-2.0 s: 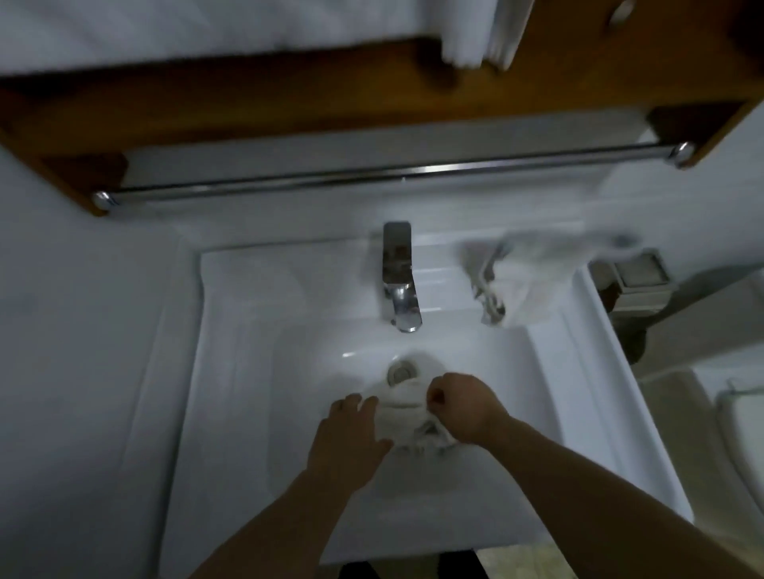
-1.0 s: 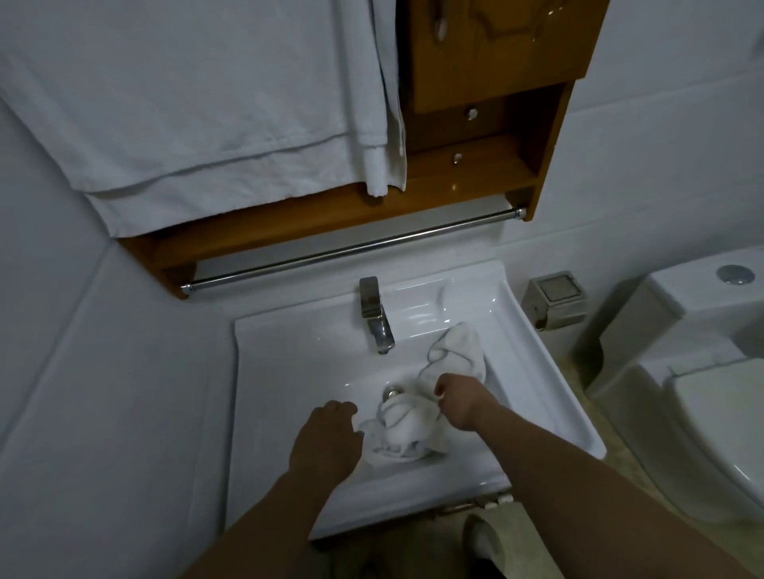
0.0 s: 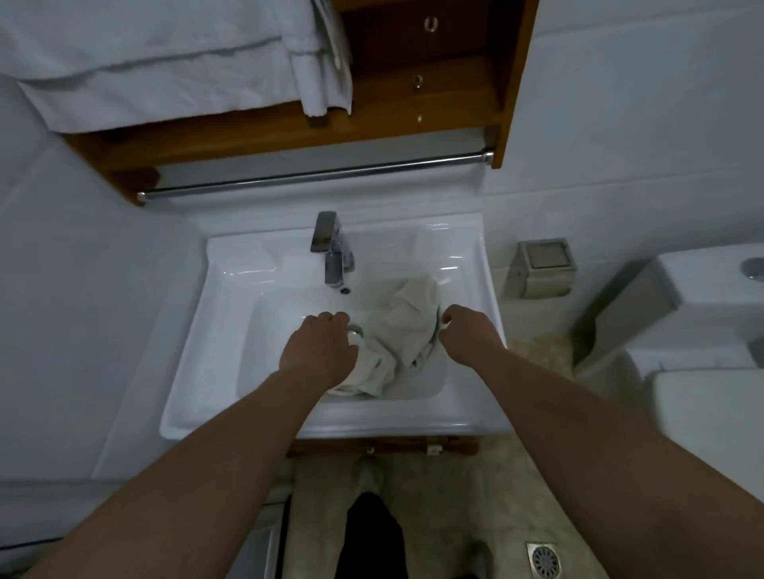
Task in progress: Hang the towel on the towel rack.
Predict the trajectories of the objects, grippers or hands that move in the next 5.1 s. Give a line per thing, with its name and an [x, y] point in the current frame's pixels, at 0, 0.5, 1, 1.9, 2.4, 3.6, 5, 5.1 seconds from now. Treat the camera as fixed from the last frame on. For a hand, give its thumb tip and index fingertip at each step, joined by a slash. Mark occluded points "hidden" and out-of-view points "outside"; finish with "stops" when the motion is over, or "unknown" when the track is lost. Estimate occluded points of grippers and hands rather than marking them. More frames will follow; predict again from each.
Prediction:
white lace-edged hand towel: [409, 320] [406, 313] [411, 313] [392, 293] [380, 235] [398, 220] [421, 176] [418, 175]
left hand: [357, 339]/[346, 317] [363, 338]/[356, 321] [380, 338]/[375, 328] [386, 306]/[367, 283] [345, 213]/[352, 211] [391, 167]/[385, 169] [363, 155]/[361, 158] [358, 138]/[358, 141]
right hand: [445, 330]/[445, 321] [404, 350]/[416, 354] [406, 346]/[405, 358] [397, 263]/[389, 272] [404, 207]/[397, 215] [411, 159]/[394, 157] [407, 80]/[406, 103] [413, 80]/[412, 102]

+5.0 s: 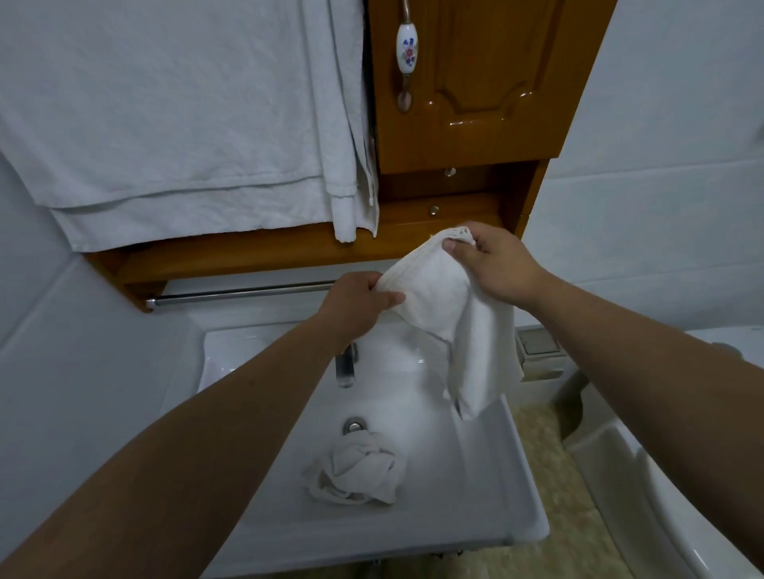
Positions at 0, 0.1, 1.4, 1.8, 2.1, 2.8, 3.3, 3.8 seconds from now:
white lace-edged hand towel: [460, 310] [456, 310] [433, 304] [435, 320] [433, 310] stops
left hand: [404, 289]/[398, 287] [399, 274]/[395, 273] [398, 278]/[392, 276] [406, 263]/[393, 278] [394, 272]/[373, 283] [380, 271]/[359, 286] stops
right hand: [449, 235]/[445, 248] [454, 234]/[449, 247] [460, 263]/[457, 257] [434, 279]/[439, 258] [431, 266]/[445, 273] [416, 278]/[436, 271] [410, 259]/[428, 272] [417, 280]/[443, 276]

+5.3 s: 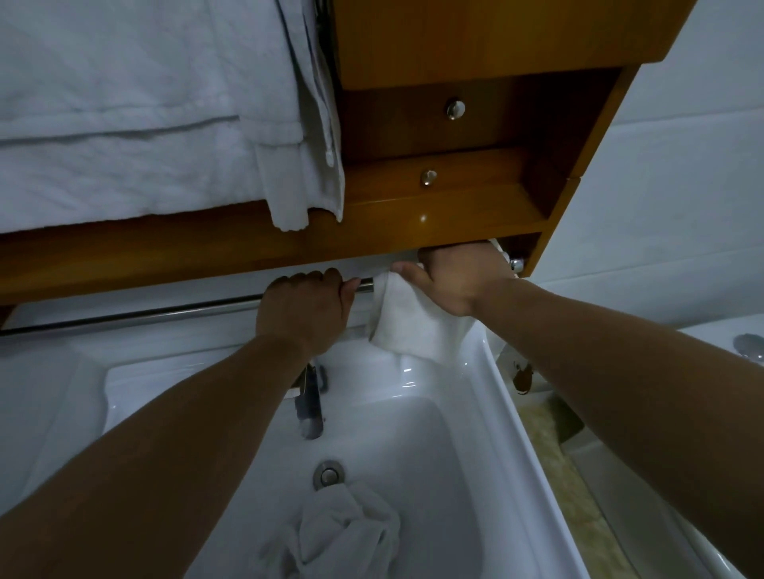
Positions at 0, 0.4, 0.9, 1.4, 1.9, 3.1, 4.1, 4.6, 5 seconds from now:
off-white hand towel: [340, 532] [340, 532] [340, 532] [340, 532] [343, 546] [428, 572] [248, 392] [255, 438] [220, 415]
left hand: [349, 276]/[320, 299] [356, 300]/[344, 283] [353, 409]/[340, 377] [317, 504]/[295, 481] [332, 536]/[307, 496] [406, 471]/[387, 467] [272, 219]/[298, 205] [321, 300]/[172, 25] [155, 266]/[175, 112]
right hand: [396, 264]/[433, 283] [403, 270]/[426, 261] [399, 277]/[420, 258] [390, 462]/[386, 452] [346, 505]/[359, 520] [368, 375]/[372, 389] [301, 180]/[293, 185] [274, 138]/[265, 140] [200, 106]/[190, 110]

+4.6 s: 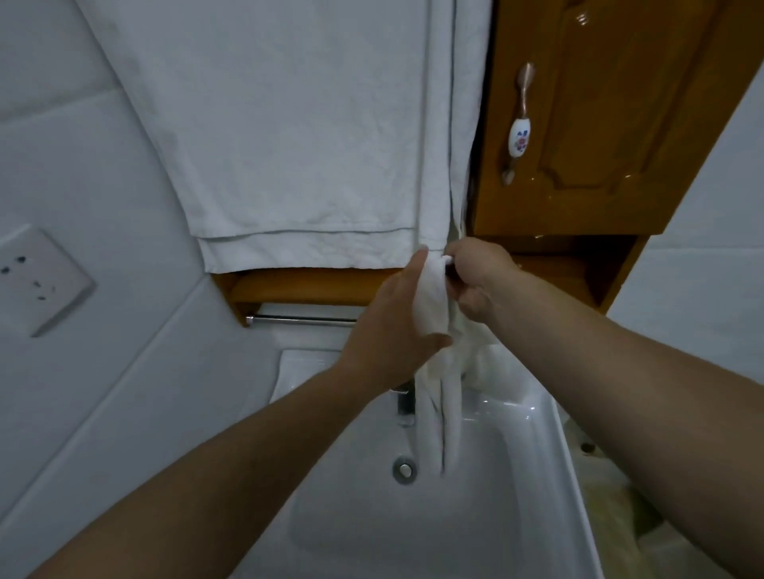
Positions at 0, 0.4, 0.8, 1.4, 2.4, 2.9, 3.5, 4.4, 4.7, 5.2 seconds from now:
off-white hand towel: [438, 364] [440, 354] [349, 333] [309, 318] [339, 285] [298, 370] [291, 390] [324, 351] [331, 372] [334, 405]
left hand: [459, 329]/[432, 243] [409, 309]/[425, 263] [300, 207]/[311, 241] [347, 216]/[327, 250] [287, 280]/[295, 283] [310, 281]/[317, 288] [325, 289]/[319, 305] [307, 315]/[306, 320] [300, 335]/[308, 330] [282, 316]/[281, 327]
right hand: [442, 259]/[436, 257] [421, 250]/[413, 247] [381, 224]/[381, 231] [371, 197]/[360, 212] [453, 62]/[456, 80] [340, 304]/[343, 283] [340, 297]/[349, 312] [436, 245]/[432, 251] [448, 271]/[446, 280] [462, 309]/[461, 316]

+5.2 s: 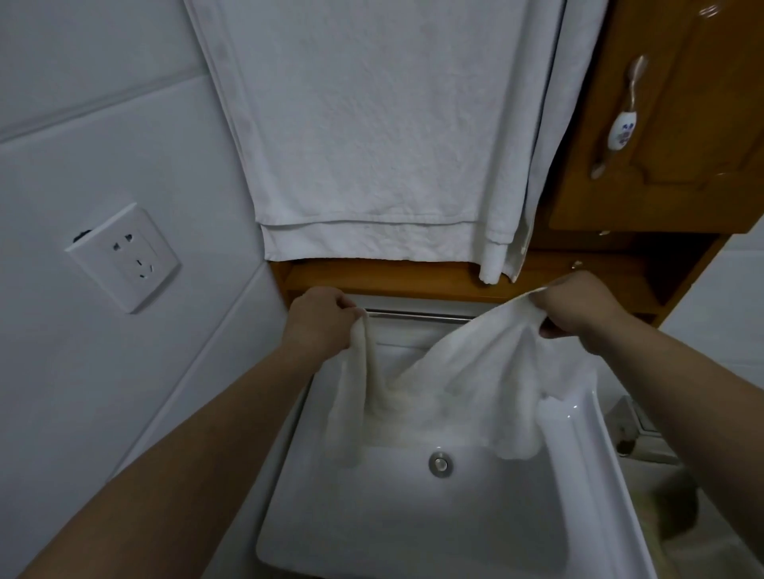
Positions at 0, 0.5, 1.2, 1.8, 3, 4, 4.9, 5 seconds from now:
off-white hand towel: [448, 388] [428, 412] [449, 387] [436, 428] [435, 422] [506, 387] [515, 341] [517, 349]
left hand: [358, 303]/[356, 313] [434, 314]/[433, 322] [409, 351]/[406, 354] [436, 332]/[434, 334] [432, 326]/[442, 324] [461, 354]/[459, 335] [452, 383]/[438, 345] [463, 388]/[447, 355]
right hand: [538, 302]/[536, 310] [431, 324]/[418, 322] [480, 315]/[466, 325] [442, 336]/[440, 338] [443, 352]/[431, 329] [482, 287]/[466, 278] [533, 208]/[516, 191] [541, 203]/[524, 187]

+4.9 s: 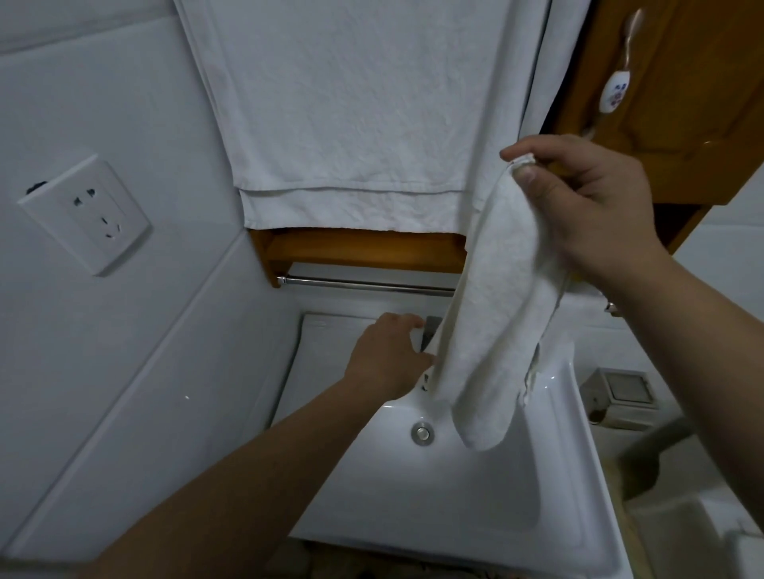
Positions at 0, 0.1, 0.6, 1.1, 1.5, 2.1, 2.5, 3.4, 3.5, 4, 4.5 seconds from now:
off-white hand towel: [499, 304] [500, 312] [509, 314] [479, 295] [473, 307] [487, 320] [482, 325] [465, 329] [462, 328] [441, 350] [430, 352]
left hand: [436, 350]/[422, 314] [446, 356]/[431, 324] [407, 327]/[404, 335] [335, 266]/[345, 260] [332, 250]/[333, 253] [384, 326]/[361, 334] [367, 279]/[339, 309] [342, 269]/[340, 267] [343, 271]/[335, 271] [361, 280]/[355, 281] [328, 268]/[314, 269]
right hand: [522, 167]/[506, 148] [531, 161]/[514, 143] [583, 149]/[565, 133] [598, 184]/[584, 172] [611, 176]/[597, 164] [635, 178]/[621, 171] [628, 205]/[614, 200] [612, 223]/[602, 218] [609, 222]/[600, 215] [542, 251]/[536, 248] [564, 254]/[560, 255]

